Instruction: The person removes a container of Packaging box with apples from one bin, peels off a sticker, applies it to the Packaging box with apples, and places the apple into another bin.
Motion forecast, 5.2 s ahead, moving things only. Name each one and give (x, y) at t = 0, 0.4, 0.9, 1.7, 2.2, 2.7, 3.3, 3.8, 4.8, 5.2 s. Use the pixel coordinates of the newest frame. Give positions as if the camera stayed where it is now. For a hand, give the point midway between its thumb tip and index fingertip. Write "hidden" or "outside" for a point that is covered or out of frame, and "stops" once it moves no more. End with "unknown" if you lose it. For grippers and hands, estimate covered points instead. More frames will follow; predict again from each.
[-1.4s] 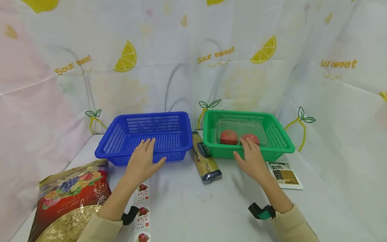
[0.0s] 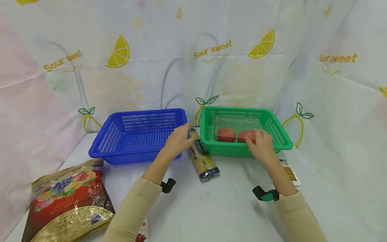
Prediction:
clear plastic box with two red apples: (238, 130) (238, 130) (238, 130) (238, 130) (238, 130) (238, 130) (239, 129) (239, 126) (230, 122) (223, 123)
left hand: (190, 130) (203, 123) (212, 125) (218, 129) (219, 130) (221, 131) (223, 130) (219, 122) (207, 118) (199, 120)
right hand: (248, 133) (252, 130) (254, 129) (256, 130) (256, 129) (256, 129) (257, 129) (258, 124) (252, 116) (247, 117)

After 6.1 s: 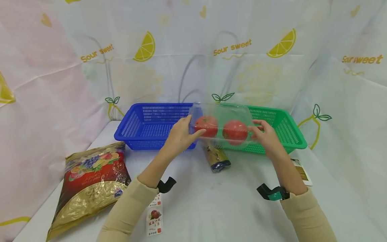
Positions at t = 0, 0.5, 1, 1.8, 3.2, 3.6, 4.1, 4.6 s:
clear plastic box with two red apples: (221, 125) (215, 131) (210, 141) (199, 164) (199, 184) stops
left hand: (194, 122) (186, 133) (179, 146) (168, 171) (165, 193) (167, 195) (165, 195) (160, 189)
right hand: (248, 123) (243, 130) (241, 142) (229, 165) (230, 183) (230, 184) (230, 185) (232, 179)

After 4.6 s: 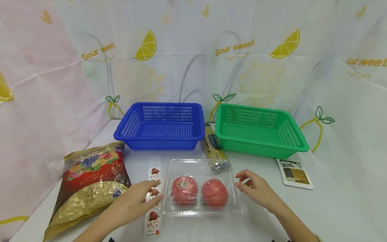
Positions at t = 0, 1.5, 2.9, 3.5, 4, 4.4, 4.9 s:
white strip of fruit stickers: (154, 195) (154, 195) (138, 196) (137, 193) (140, 191) (147, 190) (147, 180)
white label sticker with red fruit picture: (155, 175) (155, 175) (149, 173) (152, 172) (156, 167) (159, 160) (164, 154)
left hand: (159, 191) (152, 180) (142, 180) (144, 179) (149, 170) (155, 169) (164, 164)
right hand: (232, 181) (192, 168) (180, 177) (175, 181) (173, 181) (171, 180) (169, 172)

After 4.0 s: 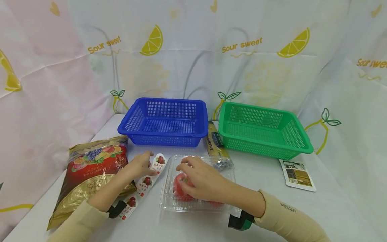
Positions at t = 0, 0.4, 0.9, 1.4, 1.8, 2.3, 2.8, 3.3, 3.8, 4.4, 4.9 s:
white strip of fruit stickers: (144, 185) (154, 183) (158, 175) (163, 174) (165, 174) (171, 171) (172, 170) (172, 169) (170, 171) (166, 170) (157, 171)
white label sticker with red fruit picture: (159, 163) (162, 155) (169, 150) (174, 151) (174, 155) (177, 155) (181, 157) (182, 158) (183, 154) (188, 151) (192, 155)
left hand: (152, 166) (157, 165) (167, 160) (172, 160) (175, 162) (176, 163) (174, 165) (173, 168) (174, 171) (171, 167) (166, 160)
right hand: (175, 177) (174, 176) (171, 169) (171, 163) (172, 161) (174, 161) (175, 164) (179, 162) (185, 162) (189, 159) (189, 159)

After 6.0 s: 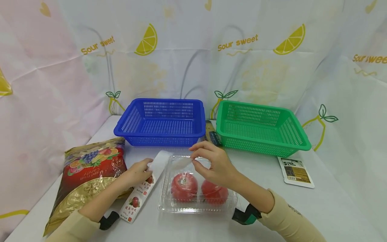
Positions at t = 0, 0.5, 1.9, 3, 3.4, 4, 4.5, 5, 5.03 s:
white strip of fruit stickers: (147, 183) (145, 186) (140, 210) stops
white label sticker with red fruit picture: (191, 157) (194, 156) (194, 153) (199, 156) (198, 160) (200, 172) (199, 173) stops
left hand: (149, 168) (147, 170) (159, 167) (191, 156) (190, 165) (191, 178) stops
right hand: (189, 162) (190, 161) (200, 151) (200, 161) (201, 169) (202, 180) (201, 183) stops

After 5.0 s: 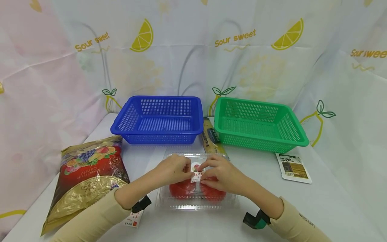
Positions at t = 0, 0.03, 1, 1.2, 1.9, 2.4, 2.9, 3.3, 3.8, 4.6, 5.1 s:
left hand: (187, 176) (187, 176) (194, 177) (192, 180) (191, 181) (186, 184) (178, 184) (160, 174) (152, 173) (160, 176) (161, 175)
right hand: (199, 184) (199, 184) (196, 184) (197, 186) (194, 191) (200, 192) (206, 188) (220, 170) (229, 163) (226, 171) (224, 170)

